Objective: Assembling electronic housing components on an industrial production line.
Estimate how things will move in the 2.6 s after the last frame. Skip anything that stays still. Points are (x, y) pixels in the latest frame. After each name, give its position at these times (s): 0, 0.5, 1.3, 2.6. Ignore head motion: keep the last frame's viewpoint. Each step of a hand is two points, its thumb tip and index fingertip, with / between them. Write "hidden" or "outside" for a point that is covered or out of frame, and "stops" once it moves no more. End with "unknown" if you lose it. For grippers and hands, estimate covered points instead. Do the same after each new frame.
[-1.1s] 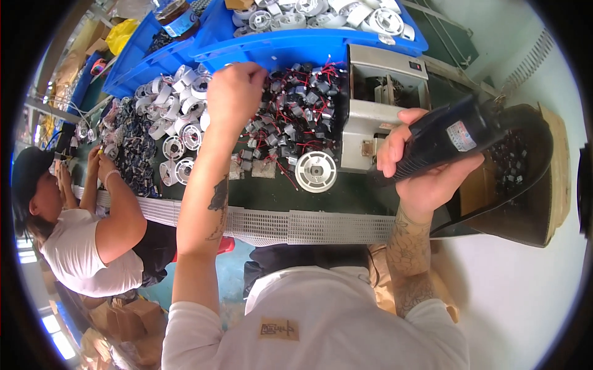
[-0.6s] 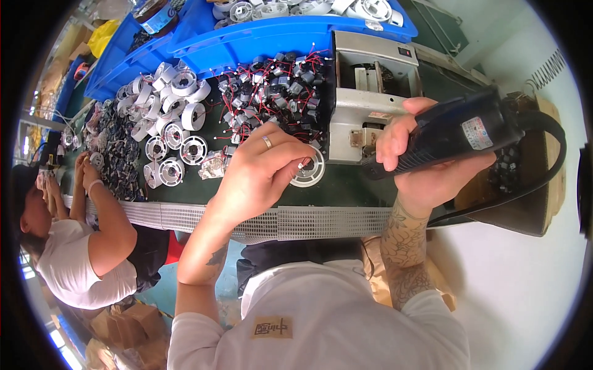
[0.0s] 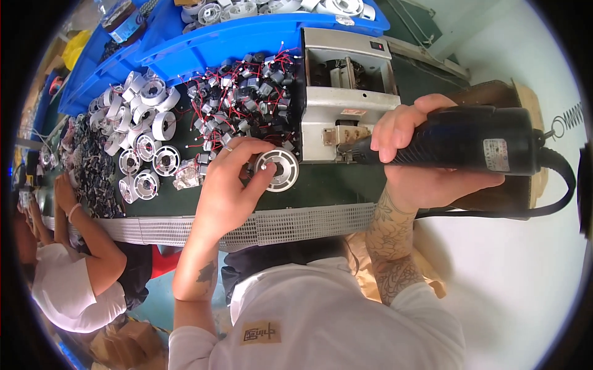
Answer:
black electric screwdriver: (454, 142) (443, 145) (367, 128) (387, 127)
left hand: (269, 168)/(270, 149) (281, 164)/(275, 149) (288, 165)/(281, 146) outside
right hand: (505, 191)/(425, 92) (522, 191)/(391, 73) (481, 174)/(302, 98) (442, 141)/(342, 106)

